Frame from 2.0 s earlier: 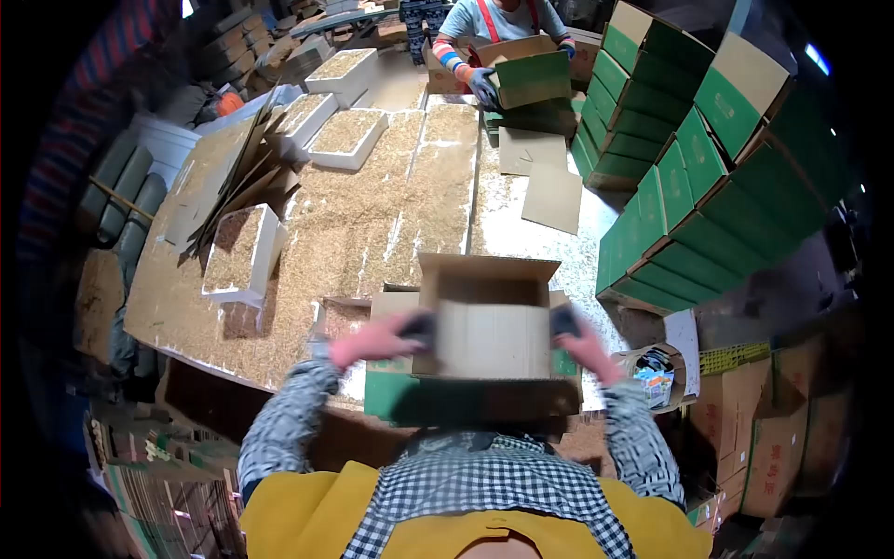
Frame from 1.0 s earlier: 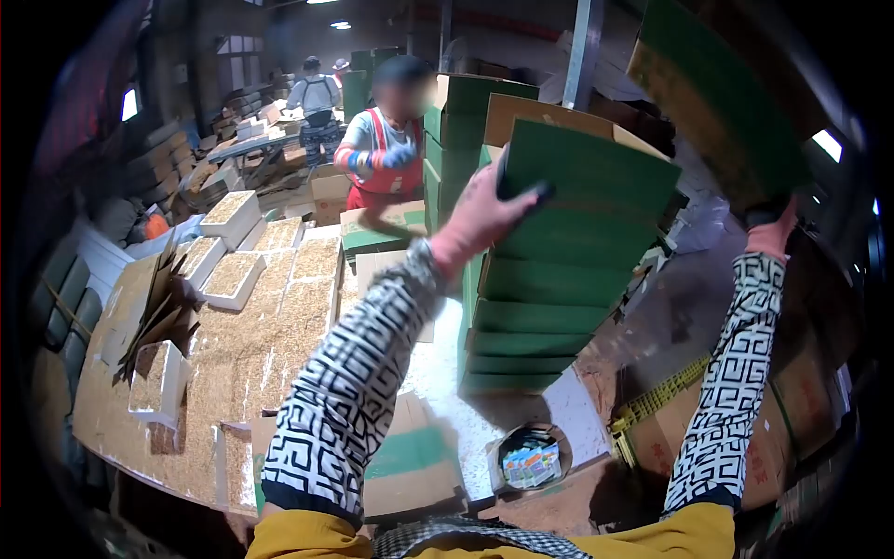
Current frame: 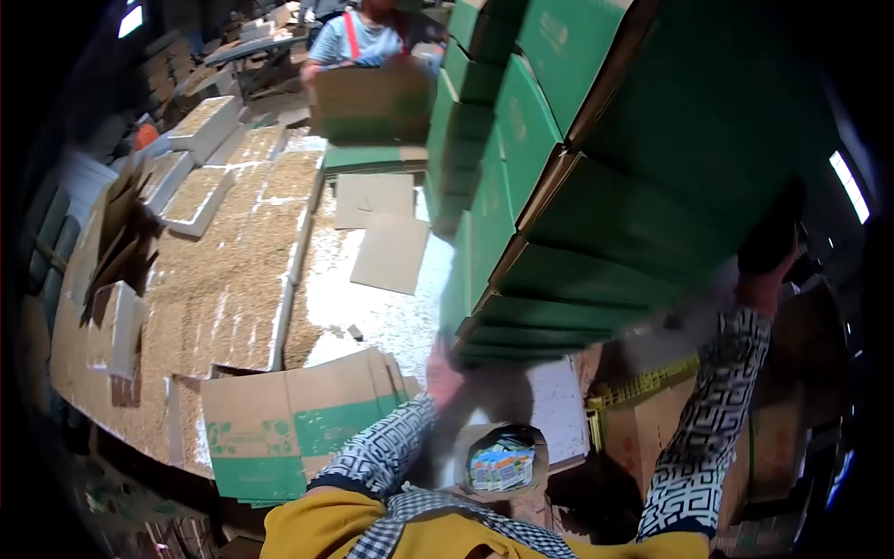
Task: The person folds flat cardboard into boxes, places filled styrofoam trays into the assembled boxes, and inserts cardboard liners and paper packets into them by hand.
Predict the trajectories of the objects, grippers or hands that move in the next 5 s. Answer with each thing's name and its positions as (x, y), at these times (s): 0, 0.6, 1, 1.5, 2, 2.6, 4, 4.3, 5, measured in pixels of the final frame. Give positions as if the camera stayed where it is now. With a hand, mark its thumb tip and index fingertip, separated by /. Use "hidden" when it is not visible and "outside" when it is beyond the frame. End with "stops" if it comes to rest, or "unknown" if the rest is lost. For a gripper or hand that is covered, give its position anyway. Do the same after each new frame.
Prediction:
stack of green cardboard boxes: (601, 224) (554, 203) (538, 171) stops
green cardboard box: (300, 419) (300, 419) (300, 419) (295, 441) (235, 418) (295, 459) (313, 425) (306, 422) (342, 475)
filled styrofoam tray: (237, 328) (237, 328) (237, 328) (237, 328) (237, 328) (237, 328) (217, 321) (182, 305) (302, 409)
left hand: (476, 362)/(446, 324) (499, 287)/(470, 259) (421, 334)/(411, 308) (208, 408)/(206, 404) (119, 370)/(133, 365) (252, 523)/(261, 487) (184, 344)/(187, 346) (150, 333)/(157, 329) (208, 393)/(209, 367)
right hand: (761, 212)/(776, 190) (678, 168)/(686, 153) (593, 260)/(591, 255) (347, 432)/(390, 407) (366, 411)/(372, 388) (301, 438)/(297, 392) (293, 402)/(301, 352) (281, 409)/(275, 370) (298, 472)/(328, 423)

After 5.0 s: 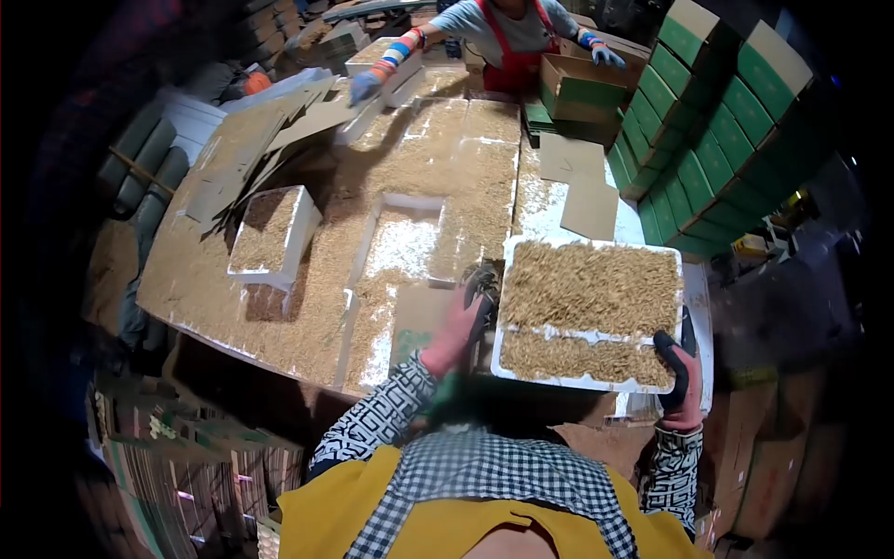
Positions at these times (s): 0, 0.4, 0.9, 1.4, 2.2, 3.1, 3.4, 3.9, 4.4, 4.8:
green cardboard box: (573, 390) (520, 403) (484, 339) (537, 332) (537, 332) (507, 361) (509, 333) (505, 332) (667, 310) (674, 309)
filled styrofoam tray: (590, 313) (536, 343) (524, 350) (559, 348) (609, 343) hidden hidden hidden hidden hidden
cardboard liner sheet: (590, 210) (590, 210) (590, 210) (591, 195) (598, 234) (537, 339) (530, 354) (508, 342) (666, 311) (679, 311)
left hand: (488, 294)/(485, 270) (459, 320)/(456, 284) (604, 237)/(580, 239) (576, 234)/(557, 217) (593, 258)/(591, 254) (494, 379)/(488, 359) (453, 375)/(447, 327) (499, 347)/(473, 328) (451, 325)/(428, 314) (421, 312)/(413, 302)
right hand: (660, 339)/(670, 304) (602, 354)/(608, 328) (585, 350)/(590, 324) (678, 400)/(697, 379) (698, 406)/(709, 395) (575, 333)/(579, 290) (588, 313)/(586, 291) (580, 330)/(587, 298) (697, 319)/(704, 305) (567, 337)/(600, 320)

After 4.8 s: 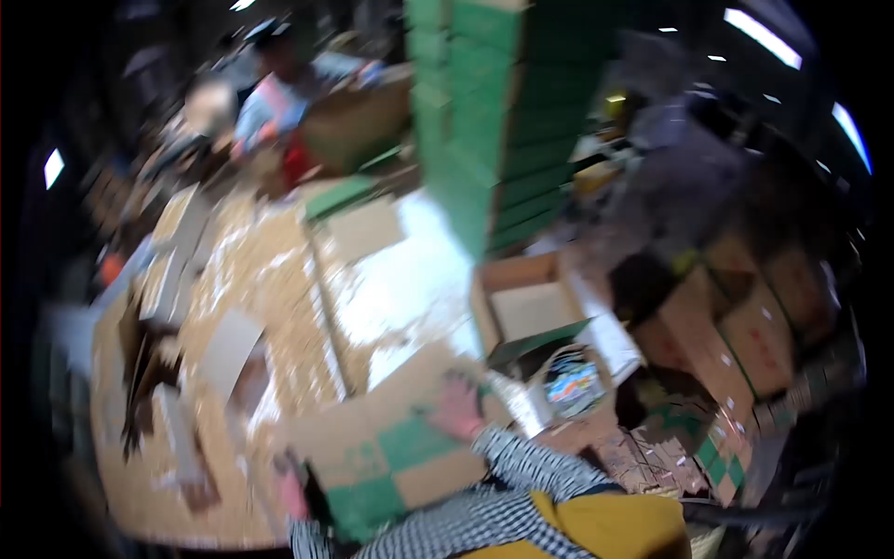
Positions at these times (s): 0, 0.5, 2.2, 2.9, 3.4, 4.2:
green cardboard box: (384, 447) (359, 455) (351, 462) (377, 476) (376, 471) (375, 469)
filled styrofoam tray: (300, 363) (300, 363) (319, 365) (340, 353) (333, 357) (337, 323)
left hand: (288, 457)/(282, 448) (223, 425)/(232, 413) (316, 506)/(298, 473) (328, 514)/(312, 481) (331, 508)/(314, 474) (329, 495)/(309, 473)
right hand: (420, 410)/(445, 374) (422, 393)/(441, 363) (357, 372)/(361, 368) (372, 348)/(392, 351) (366, 342)/(380, 355) (379, 295)/(372, 292)

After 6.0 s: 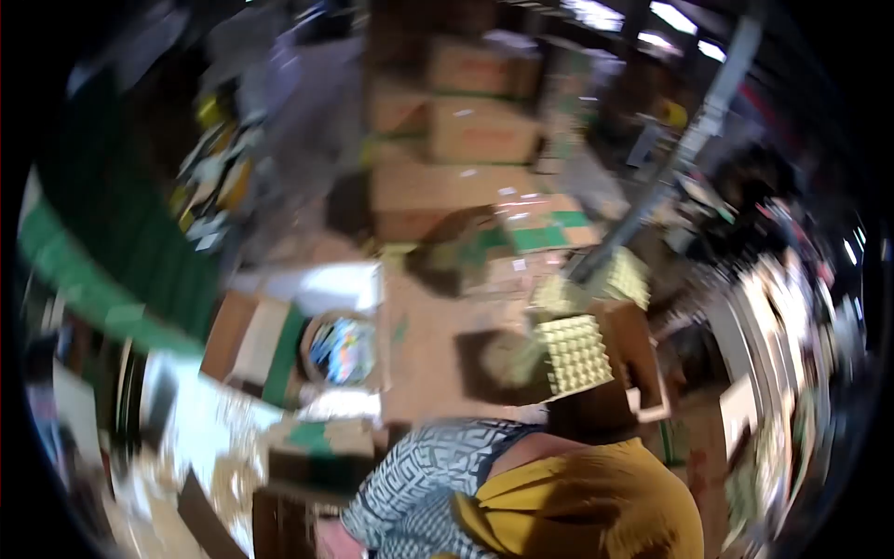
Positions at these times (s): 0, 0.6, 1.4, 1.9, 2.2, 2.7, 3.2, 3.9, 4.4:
green cardboard box: hidden (315, 543) outside (313, 538) (292, 530) (246, 284) (237, 324) stops
green cardboard box: hidden hidden hidden hidden hidden (307, 522) (321, 509) outside (286, 534)
cardboard liner sheet: hidden outside outside (322, 546) (303, 534) (240, 296) (239, 321) stops

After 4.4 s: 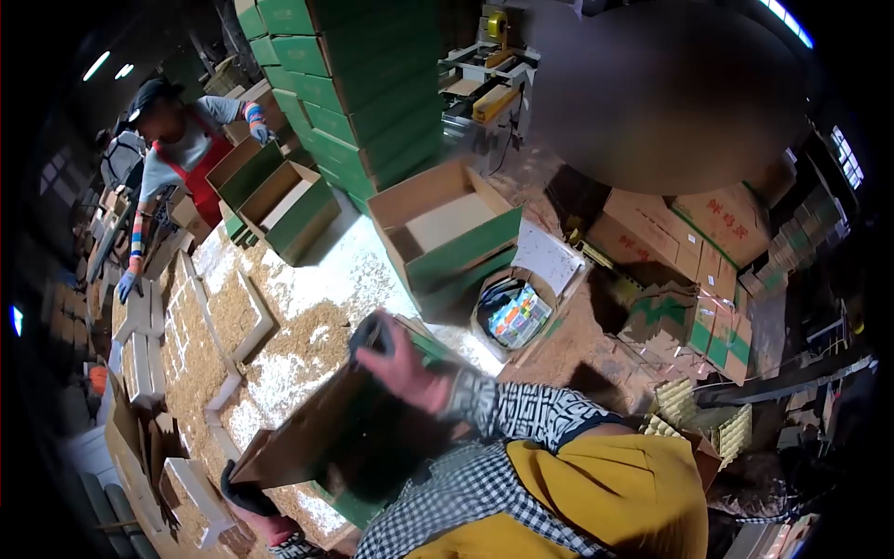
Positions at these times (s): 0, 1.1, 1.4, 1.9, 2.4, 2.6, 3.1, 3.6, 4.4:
green cardboard box: (342, 419) (365, 453) (335, 435) (359, 423) (344, 435) (343, 442) (320, 450) (349, 424) (349, 425)
filled styrofoam tray: (196, 500) (196, 500) (196, 500) (196, 500) (203, 504) (222, 438) (335, 409) (345, 433) (355, 436)
cardboard liner sheet: hidden hidden hidden hidden (162, 455) (162, 455) (162, 455) (162, 455) (228, 453)
left hand: (231, 477)/(229, 462) (316, 484)/(298, 469) (296, 503)/(292, 480) (242, 500)/(242, 491) (210, 536)/(211, 526) (232, 513)/(217, 503) (283, 467)/(264, 453) (218, 467)/(206, 462) (221, 479)/(196, 468)
right hand: (356, 353)/(365, 321) (393, 455)/(343, 433) (379, 398)/(344, 382) (354, 378)/(343, 339) (331, 405)/(311, 384) (329, 376)/(322, 357) (367, 401)/(363, 346) (373, 412)/(369, 379) (389, 394)/(379, 364)

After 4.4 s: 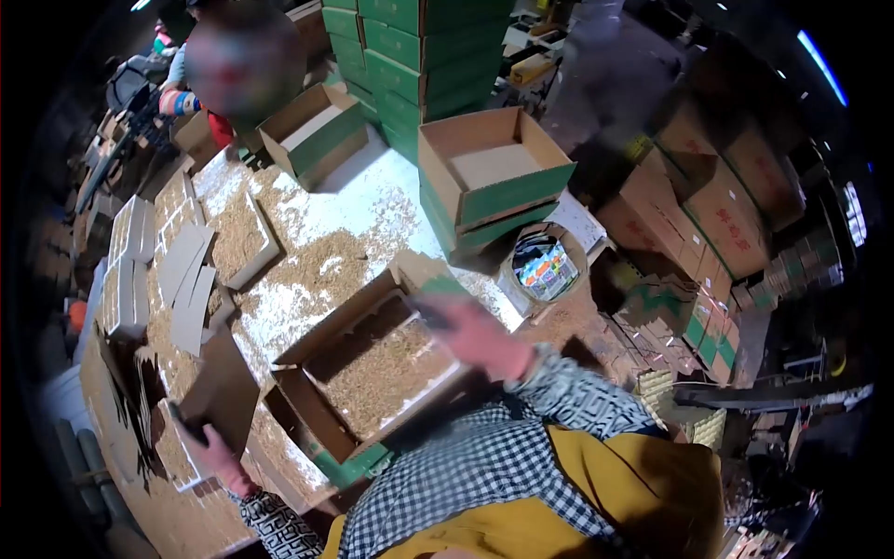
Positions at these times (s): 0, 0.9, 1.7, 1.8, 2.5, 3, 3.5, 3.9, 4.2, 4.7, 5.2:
green cardboard box: (370, 363) (369, 363) (369, 363) (376, 372) (594, 76) (503, 142) stops
green cardboard box: hidden hidden hidden hidden (441, 328) (441, 328) (369, 369) (361, 403) (403, 357) (410, 367) (356, 385)
cardboard liner sheet: (221, 391) (225, 390) (366, 386) (381, 378) (569, 72) (516, 142) (516, 142) (516, 142) (516, 142) (516, 142) hidden
colorful paper packet: (548, 274) (481, 270) hidden hidden hidden hidden hidden hidden hidden hidden hidden
left hand: (209, 423)/(181, 410) (233, 458)/(210, 444) (268, 407)/(237, 392) (305, 401)/(266, 385) (467, 233)/(450, 197) (442, 263)/(408, 241) (269, 407)/(260, 402) (191, 402)/(207, 381) (306, 444)/(301, 403) (298, 452)/(321, 415) (343, 414)/(310, 400)
right hand: (435, 328)/(426, 293) (498, 275)/(489, 256) (443, 309)/(438, 284) (435, 342)/(428, 314) (642, 128)/(638, 113) (582, 141)/(577, 141) (406, 321)/(433, 289) (399, 291)/(418, 256) (403, 293)/(417, 238) (480, 364)/(433, 348) (411, 281)/(403, 255)

